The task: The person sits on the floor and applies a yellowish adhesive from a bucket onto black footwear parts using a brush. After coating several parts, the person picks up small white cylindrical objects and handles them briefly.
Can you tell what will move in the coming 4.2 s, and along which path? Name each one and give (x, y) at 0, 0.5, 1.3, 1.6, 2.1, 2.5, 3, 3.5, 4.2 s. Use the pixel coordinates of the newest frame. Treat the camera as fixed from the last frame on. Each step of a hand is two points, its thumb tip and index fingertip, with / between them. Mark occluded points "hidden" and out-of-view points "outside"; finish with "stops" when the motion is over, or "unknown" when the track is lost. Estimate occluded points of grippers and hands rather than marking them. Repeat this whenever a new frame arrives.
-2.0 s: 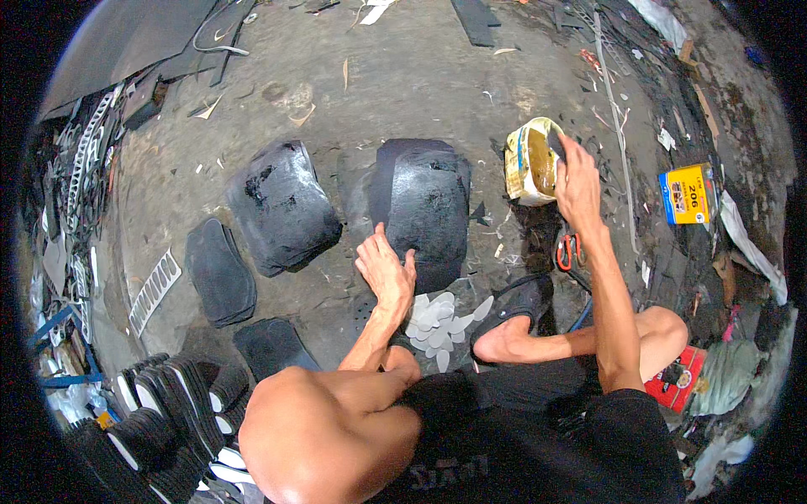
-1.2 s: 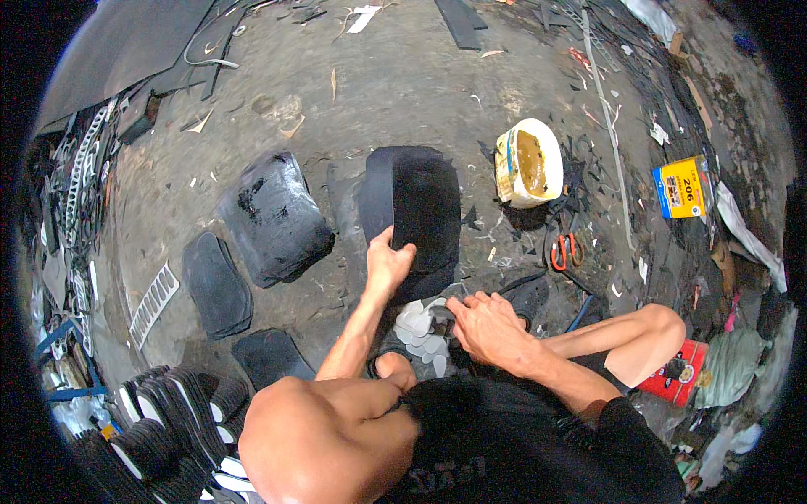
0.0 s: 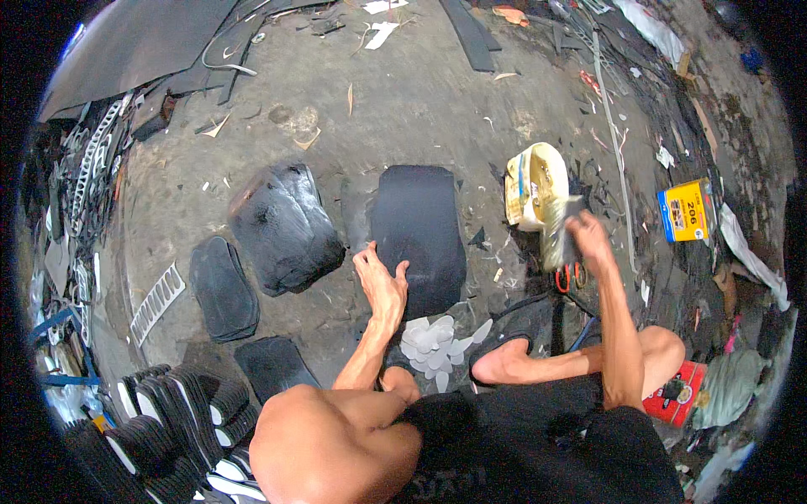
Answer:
wide glue brush: (562, 229) (427, 217) (408, 204) (396, 215) (422, 191) (432, 278) (397, 208) (418, 253) (579, 222)
black rubber sheet: (417, 237) (420, 233) (415, 240) (420, 237) (415, 222) (415, 223) (421, 223) (427, 215) (427, 214)
left hand: (405, 263)/(373, 242) (406, 267)/(384, 249) (401, 277)/(385, 271) (412, 294)/(399, 278) (405, 269)/(384, 254) (393, 269)/(377, 257) (408, 261)/(393, 261) (383, 241)/(375, 233) (422, 241)/(383, 207)
right hand: (569, 217)/(569, 211) (431, 216)/(442, 190) (417, 210)/(398, 200) (421, 213)/(398, 212) (440, 191)/(421, 179) (459, 273)/(436, 262) (417, 205)/(398, 197) (441, 261)/(431, 237) (591, 235)/(593, 216)

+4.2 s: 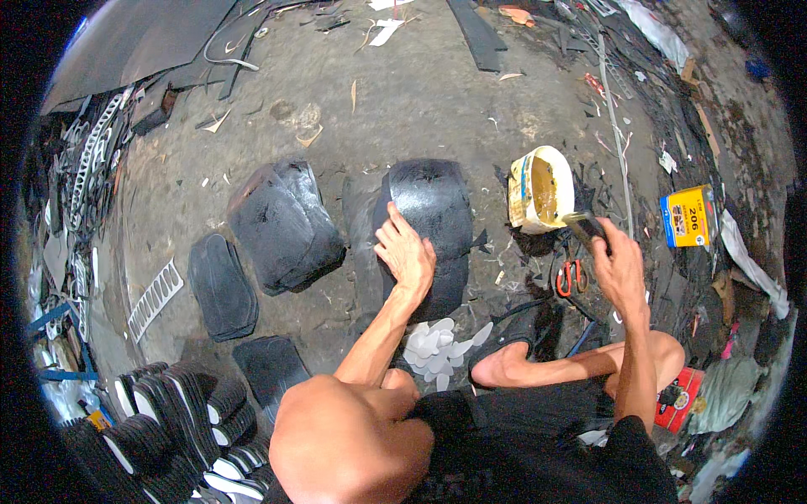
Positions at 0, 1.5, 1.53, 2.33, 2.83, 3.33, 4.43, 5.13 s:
wide glue brush: (584, 228) (585, 198) (585, 210) (431, 255) (378, 245) (418, 220) (391, 230) (406, 290)
black rubber sheet: (430, 214) (286, 226) stops
left hand: (424, 242)/(386, 207) (406, 246)/(370, 222) (409, 243)/(373, 220) (394, 283)/(378, 272) (397, 278)/(381, 270) (410, 302)/(387, 290) (400, 280)/(391, 272) (358, 279)/(353, 261)
right hand: (595, 241)/(597, 222) (583, 192)/(584, 188) (591, 202)/(590, 197) (434, 247)/(442, 228) (403, 244)/(385, 234) (440, 217)/(415, 212) (412, 233)/(393, 223) (429, 296)/(411, 283)

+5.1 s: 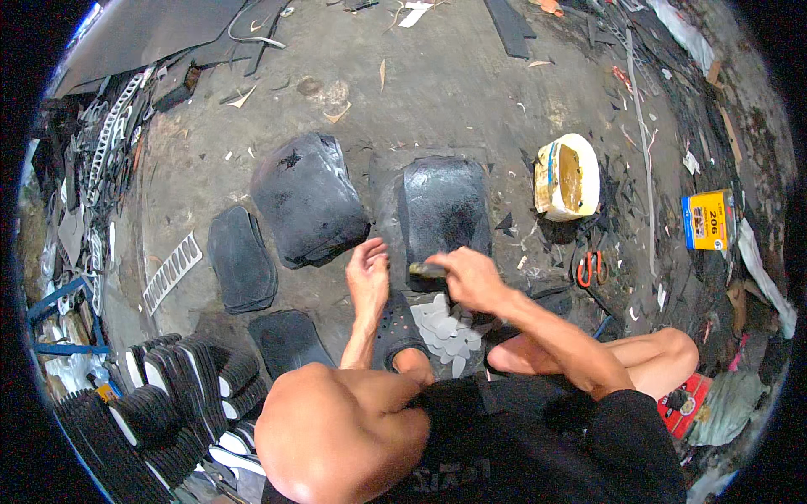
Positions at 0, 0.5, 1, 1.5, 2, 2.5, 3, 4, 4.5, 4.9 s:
wide glue brush: (429, 270) (578, 208) (459, 257) (595, 168) (587, 172) (527, 221) (447, 178) (455, 229) (454, 260) (410, 232)
black rubber sheet: (445, 217) (450, 216) (463, 187) (312, 197) stops
left hand: (381, 256)/(377, 238) (435, 259)/(416, 238) (439, 200)/(433, 165) (295, 239)/(257, 229) (440, 259)/(401, 230) (427, 260)/(406, 247) (429, 269)/(408, 244) (429, 280)/(418, 265) (413, 262)/(399, 245) (429, 258)/(418, 251)
right hand: (451, 276)/(434, 262) (581, 224)/(586, 201) (471, 281)/(469, 256) (596, 178)/(602, 158) (590, 163)/(586, 157) (533, 204)/(521, 191) (453, 186)/(450, 171) (482, 232)/(459, 220) (479, 267)/(459, 254) (427, 230)/(409, 224)

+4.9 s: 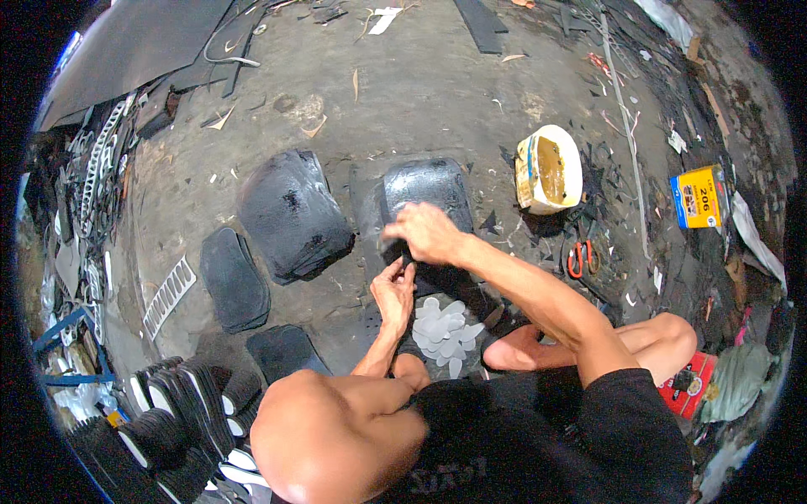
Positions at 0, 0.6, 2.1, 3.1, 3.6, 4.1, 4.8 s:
wide glue brush: (392, 242) (429, 256) (576, 162) (393, 203) (399, 255) (435, 217) (405, 202)
black rubber sheet: (427, 217) (290, 215) stops
black rubber sheet: hidden hidden (420, 232) (428, 236) (425, 230) (421, 227) (425, 215)
left hand: (414, 265)/(404, 260) (389, 247)/(382, 238) (411, 265)/(375, 243) (416, 277)/(398, 256) (425, 287)/(416, 272) (417, 278)/(408, 261) (415, 257)/(403, 256)
right hand: (409, 238)/(390, 234) (449, 259)/(434, 243) (580, 151)/(575, 149) (406, 211)/(392, 198) (420, 248)/(397, 252) (458, 211)/(438, 203) (424, 201)/(405, 193)

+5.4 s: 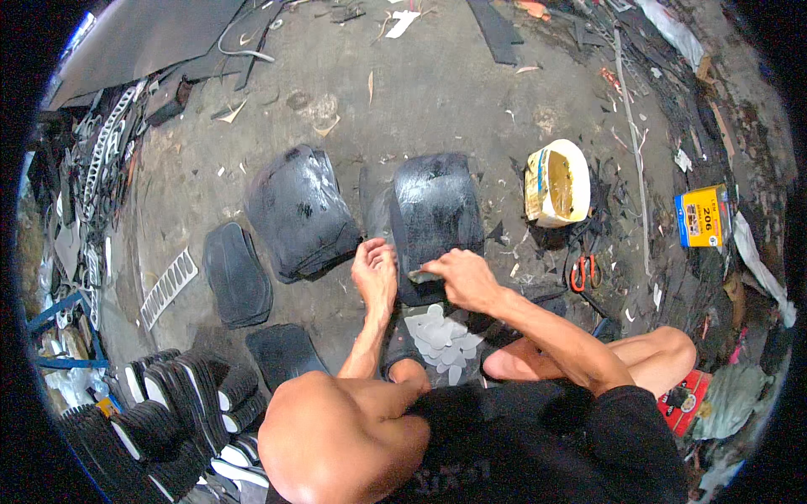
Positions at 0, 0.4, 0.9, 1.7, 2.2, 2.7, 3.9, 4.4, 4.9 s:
wide glue brush: (425, 275) (572, 176) (587, 190) (587, 215) (440, 235) (387, 242) (401, 235) (452, 196) (453, 273)
black rubber sheet: (436, 215) (441, 215) (284, 212) (301, 211) stops
left hand: (389, 245)/(382, 241) (429, 241)/(401, 220) (268, 242)/(252, 235) (420, 271)/(389, 247) (412, 253)/(399, 247) (415, 259)/(405, 254) (428, 288)/(419, 271) (422, 269)/(406, 255) (408, 272)/(401, 264)
right hand: (448, 282)/(428, 269) (578, 199)/(579, 170) (594, 183)/(603, 166) (590, 208)/(594, 203) (439, 229)/(448, 208) (409, 240)/(389, 231) (424, 228)/(401, 225) (474, 197)/(455, 184) (479, 277)/(462, 261)

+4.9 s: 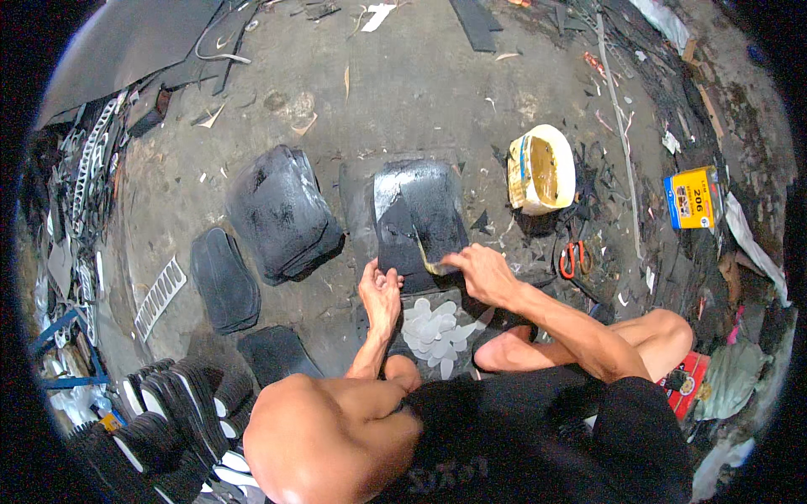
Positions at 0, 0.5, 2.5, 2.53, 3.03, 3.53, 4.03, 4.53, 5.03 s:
wide glue brush: (440, 266) (409, 198) (531, 239) (526, 229) (439, 209) (382, 205) (426, 195) (418, 186) (413, 191)
black rubber sheet: (419, 222) (420, 219) (286, 211) stops
black rubber sheet: hidden hidden (421, 231) (420, 231) (419, 230) (418, 231) (426, 231) (417, 216) (417, 215)
left hand: (394, 267)/(388, 259) (419, 265)/(400, 260) (413, 264)/(378, 244) (410, 263)/(379, 246) (402, 259)/(386, 246) (405, 256)/(391, 249) (422, 285)/(412, 270) (407, 253)/(394, 240) (401, 261)/(390, 258)
right hand: (467, 268)/(448, 254) (421, 191)/(401, 177) (536, 222)/(525, 207) (531, 212)/(520, 193) (440, 202)/(447, 188) (409, 206)/(386, 198) (445, 194)/(419, 190) (439, 181)/(420, 172) (428, 197)/(415, 181)

